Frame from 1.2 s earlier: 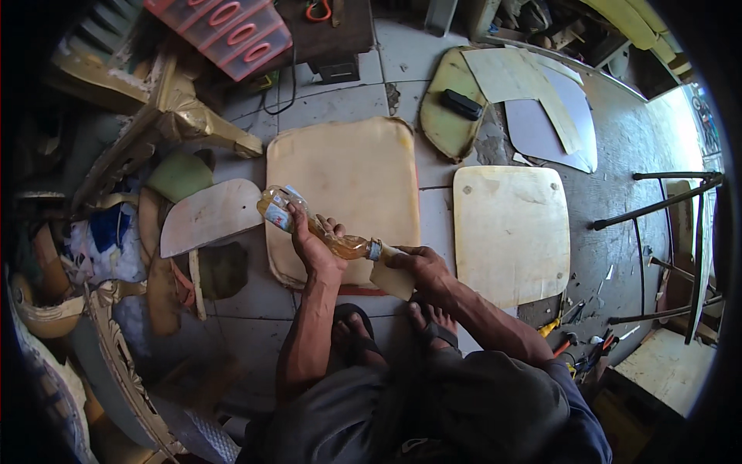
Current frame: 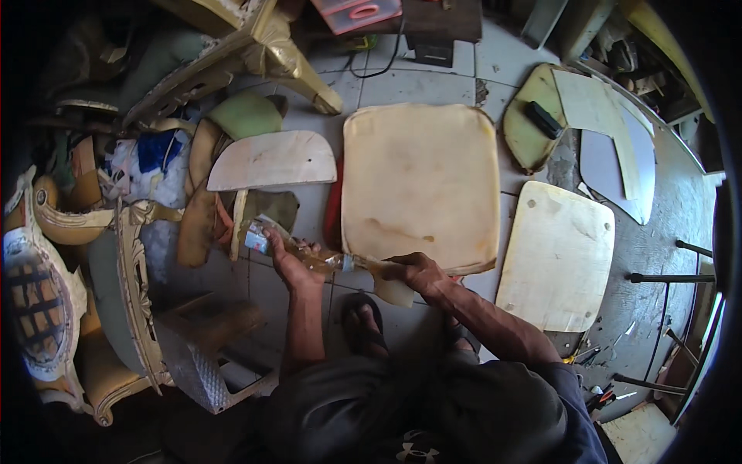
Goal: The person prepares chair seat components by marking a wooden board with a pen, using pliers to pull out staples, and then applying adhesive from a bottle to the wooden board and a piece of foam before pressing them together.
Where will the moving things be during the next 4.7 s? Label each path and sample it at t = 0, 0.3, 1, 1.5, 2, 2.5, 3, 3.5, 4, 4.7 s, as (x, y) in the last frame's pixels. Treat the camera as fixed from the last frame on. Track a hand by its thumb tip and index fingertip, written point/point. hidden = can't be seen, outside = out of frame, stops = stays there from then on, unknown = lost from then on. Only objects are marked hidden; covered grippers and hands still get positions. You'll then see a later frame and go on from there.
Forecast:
plastic bottle of amber adhesive: (294, 249) (290, 252) (342, 264) (342, 263) (292, 265) (326, 270) (347, 271) (331, 242) (377, 219) (433, 224)
small flat beige glue spreader: (391, 284) (370, 279) (358, 164) (365, 237) (374, 288) (378, 248) (388, 260) (437, 290) (464, 278) (507, 258)
square cream foam seat pad: (421, 188) (421, 188) (421, 188) (421, 188) (421, 188) (421, 188) (421, 188) (427, 185) (430, 184) (435, 180)
left hand: (264, 234)/(282, 230) (266, 235)/(283, 234) (336, 246)/(347, 252) (331, 245)/(345, 244) (269, 252)/(294, 256) (317, 249)/(326, 251) (333, 252)/(347, 252) (313, 227)/(336, 232) (386, 205)/(388, 206) (450, 208)/(444, 219)
right hand: (384, 273)/(381, 268) (367, 261)/(361, 264) (358, 168)/(358, 165) (369, 258)/(358, 247) (362, 275)/(366, 276) (379, 256)/(370, 247) (399, 281)/(388, 270) (434, 278)/(426, 267) (467, 264)/(465, 259) (500, 255)/(502, 241)

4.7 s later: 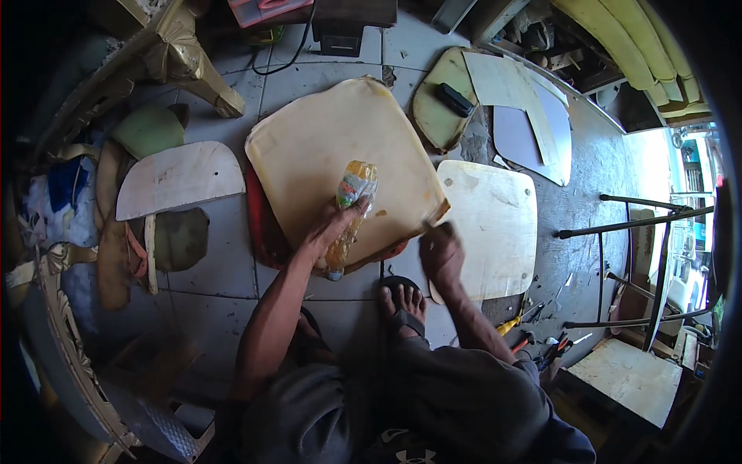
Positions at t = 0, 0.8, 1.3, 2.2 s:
plastic bottle of amber adhesive: (349, 217) (298, 195) (327, 207) (320, 204)
small flat beige glue spreader: (431, 238) (367, 274) (402, 244) (384, 254)
left hand: (365, 198)/(359, 210) (282, 173)/(300, 179) (340, 187)/(339, 196) (340, 185)/(343, 203)
right hand: (423, 236)/(423, 222) (367, 256)/(357, 252) (397, 252)/(393, 241) (391, 274)/(377, 260)

